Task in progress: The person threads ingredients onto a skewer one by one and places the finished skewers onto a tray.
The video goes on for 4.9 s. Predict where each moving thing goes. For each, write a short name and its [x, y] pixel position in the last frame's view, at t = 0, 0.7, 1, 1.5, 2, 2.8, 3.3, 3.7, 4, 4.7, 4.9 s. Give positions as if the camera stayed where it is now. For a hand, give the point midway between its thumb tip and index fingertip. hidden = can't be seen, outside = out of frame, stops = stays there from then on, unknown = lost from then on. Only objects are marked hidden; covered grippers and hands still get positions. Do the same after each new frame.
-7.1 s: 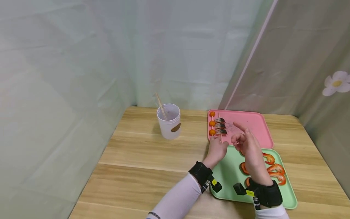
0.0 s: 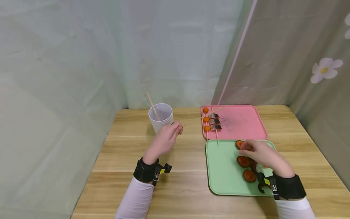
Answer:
wooden skewer: hidden [200, 121] [201, 121] [200, 121] [199, 120] [202, 123] [201, 123] [200, 124] [203, 123] [210, 121] [209, 122]
brown mushroom cap: [249, 176] [248, 176] [247, 176] [245, 173] [233, 131] [229, 115] [229, 115] [226, 117] [221, 117] [198, 126] [198, 126]

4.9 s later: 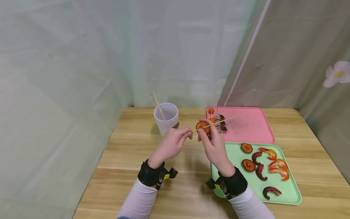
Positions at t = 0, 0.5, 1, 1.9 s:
right hand: [192, 125] [188, 127] [187, 128] [186, 130]

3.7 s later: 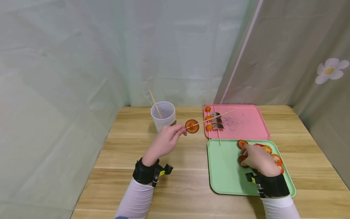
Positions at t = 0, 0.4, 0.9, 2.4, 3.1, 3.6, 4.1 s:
wooden skewer: [206, 120] [205, 120] [206, 120] [207, 130] [208, 128] [212, 131] [213, 132]
brown mushroom cap: [192, 126] [192, 126] [191, 126] [192, 133] [193, 131] [197, 134] [198, 135]
brown mushroom cap: [243, 161] [242, 160] [243, 150] [237, 124] [229, 123] [214, 131] [213, 131]
left hand: [180, 132] [179, 132] [178, 132] [179, 137] [180, 136] [184, 139] [185, 139]
right hand: [236, 160] [235, 162] [231, 152] [231, 115] [219, 119] [202, 128] [200, 130]

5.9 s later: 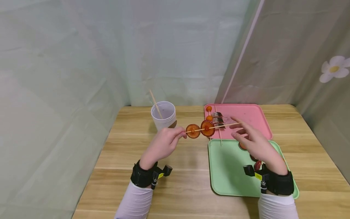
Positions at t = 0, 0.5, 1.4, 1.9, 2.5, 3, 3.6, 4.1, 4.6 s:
brown mushroom cap: [243, 146] [243, 146] [244, 145] [242, 144] [238, 132] [240, 122] [243, 124] [238, 126] [233, 127]
right hand: [225, 126] [240, 134] [238, 145] [235, 146] [228, 132] [234, 119] [236, 120] [230, 123] [222, 126]

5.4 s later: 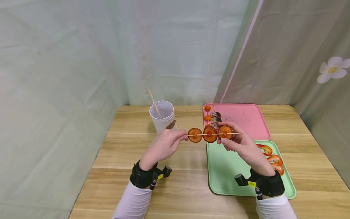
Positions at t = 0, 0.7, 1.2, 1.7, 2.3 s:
wooden skewer: [213, 134] [213, 134] [210, 129] [211, 129] [209, 120]
brown mushroom cap: [195, 135] [195, 134] [193, 131] [193, 131] [194, 125]
brown mushroom cap: [210, 134] [211, 133] [208, 129] [208, 129] [208, 120]
brown mushroom cap: [225, 133] [226, 132] [223, 128] [223, 128] [222, 116]
right hand: [215, 132] [214, 131] [214, 135] [217, 136] [223, 126]

